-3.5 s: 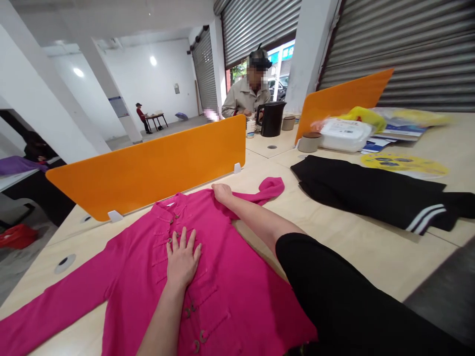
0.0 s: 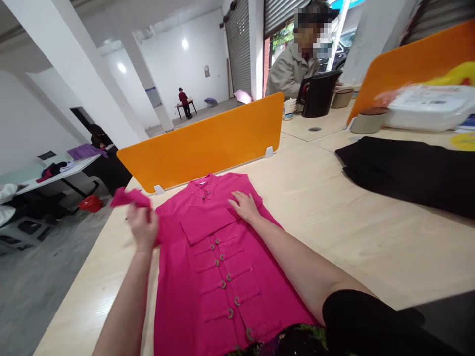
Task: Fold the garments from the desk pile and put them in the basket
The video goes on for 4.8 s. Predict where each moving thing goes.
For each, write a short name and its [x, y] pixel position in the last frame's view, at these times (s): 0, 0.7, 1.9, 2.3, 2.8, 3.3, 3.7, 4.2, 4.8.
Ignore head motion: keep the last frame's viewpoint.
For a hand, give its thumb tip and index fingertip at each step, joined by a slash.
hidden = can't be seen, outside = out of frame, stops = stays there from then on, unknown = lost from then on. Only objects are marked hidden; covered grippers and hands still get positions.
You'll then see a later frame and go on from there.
pink button-up shirt: [219, 257] [221, 258] [221, 256] [224, 255] [225, 256] [229, 273] [228, 270] [225, 261] [221, 258]
right hand: [230, 200]/[229, 194] [235, 199]/[230, 192] [229, 199]/[232, 189] [230, 199]/[233, 188] [244, 228]/[240, 210] [344, 274]/[332, 267] outside/[297, 344] outside/[251, 335] [419, 354]/[423, 351]

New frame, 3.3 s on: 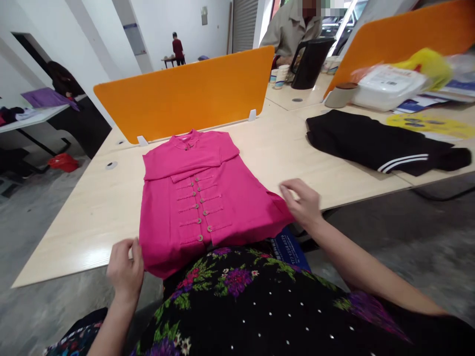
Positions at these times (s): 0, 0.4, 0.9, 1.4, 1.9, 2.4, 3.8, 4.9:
pink button-up shirt: [200, 198] [200, 199] [199, 197] [197, 197] [198, 197] [198, 198] [203, 199] [192, 203]
left hand: [146, 240]/[145, 237] [206, 244]/[195, 247] [200, 243]/[203, 238] [158, 271]/[147, 266] [169, 265]/[168, 253] [168, 270]/[161, 263] unknown
right hand: [277, 188]/[272, 188] [247, 235]/[238, 227] [226, 241]/[211, 231] [305, 231]/[308, 231] [265, 230]/[267, 221] [294, 229]/[296, 221] [284, 238]/[283, 237] [291, 229]/[294, 235]

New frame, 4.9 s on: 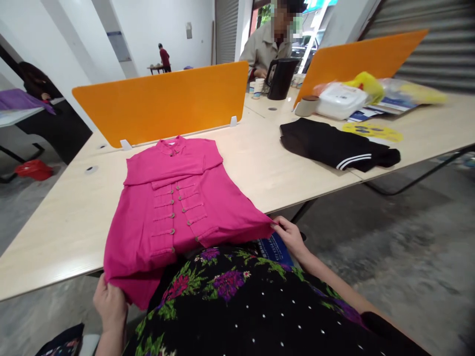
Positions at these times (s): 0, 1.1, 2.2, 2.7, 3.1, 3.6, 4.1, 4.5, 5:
pink button-up shirt: [178, 206] [180, 202] [179, 201] [179, 198] [183, 199] [182, 204] [182, 203] [184, 214] [177, 199]
right hand: [269, 224]/[272, 230] [246, 236]/[247, 235] [196, 244]/[195, 241] [196, 233]/[190, 236] [197, 249]/[195, 252] [257, 233]/[257, 224] [237, 237]/[236, 228] [262, 205]/[252, 204] [236, 164]/[230, 168]

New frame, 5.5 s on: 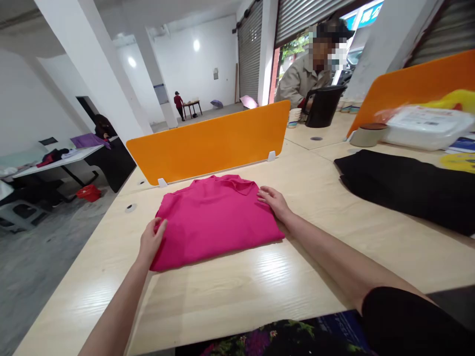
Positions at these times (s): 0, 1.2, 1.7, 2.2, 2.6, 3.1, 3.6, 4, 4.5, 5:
pink button-up shirt: [215, 220] [224, 274] [225, 267] [224, 263] [224, 265] [225, 257] [225, 257] [224, 261] [181, 275] [193, 280]
left hand: [167, 225]/[165, 222] [161, 240]/[159, 244] [151, 231]/[152, 233] [152, 224]/[150, 226] [178, 222]/[176, 218] [210, 230]/[204, 219] [217, 312]/[215, 278] [204, 283]/[200, 260] [222, 300]/[221, 283] unknown
right hand: [257, 193]/[257, 191] [257, 212]/[252, 212] [261, 194]/[257, 193] [261, 188]/[257, 189] [246, 199]/[243, 191] [268, 204]/[269, 196] [278, 226]/[277, 213] [267, 228]/[265, 225] [168, 230]/[168, 217] [212, 244]/[216, 246]

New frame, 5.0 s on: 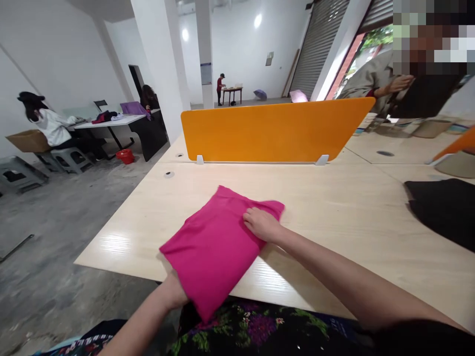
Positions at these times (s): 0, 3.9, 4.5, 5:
black garment with white stripes: [445, 208] [372, 243] [295, 235] [302, 245]
right hand: [244, 221]/[245, 224] [273, 231]/[267, 220] [296, 235]/[290, 232] [317, 236]/[298, 216]

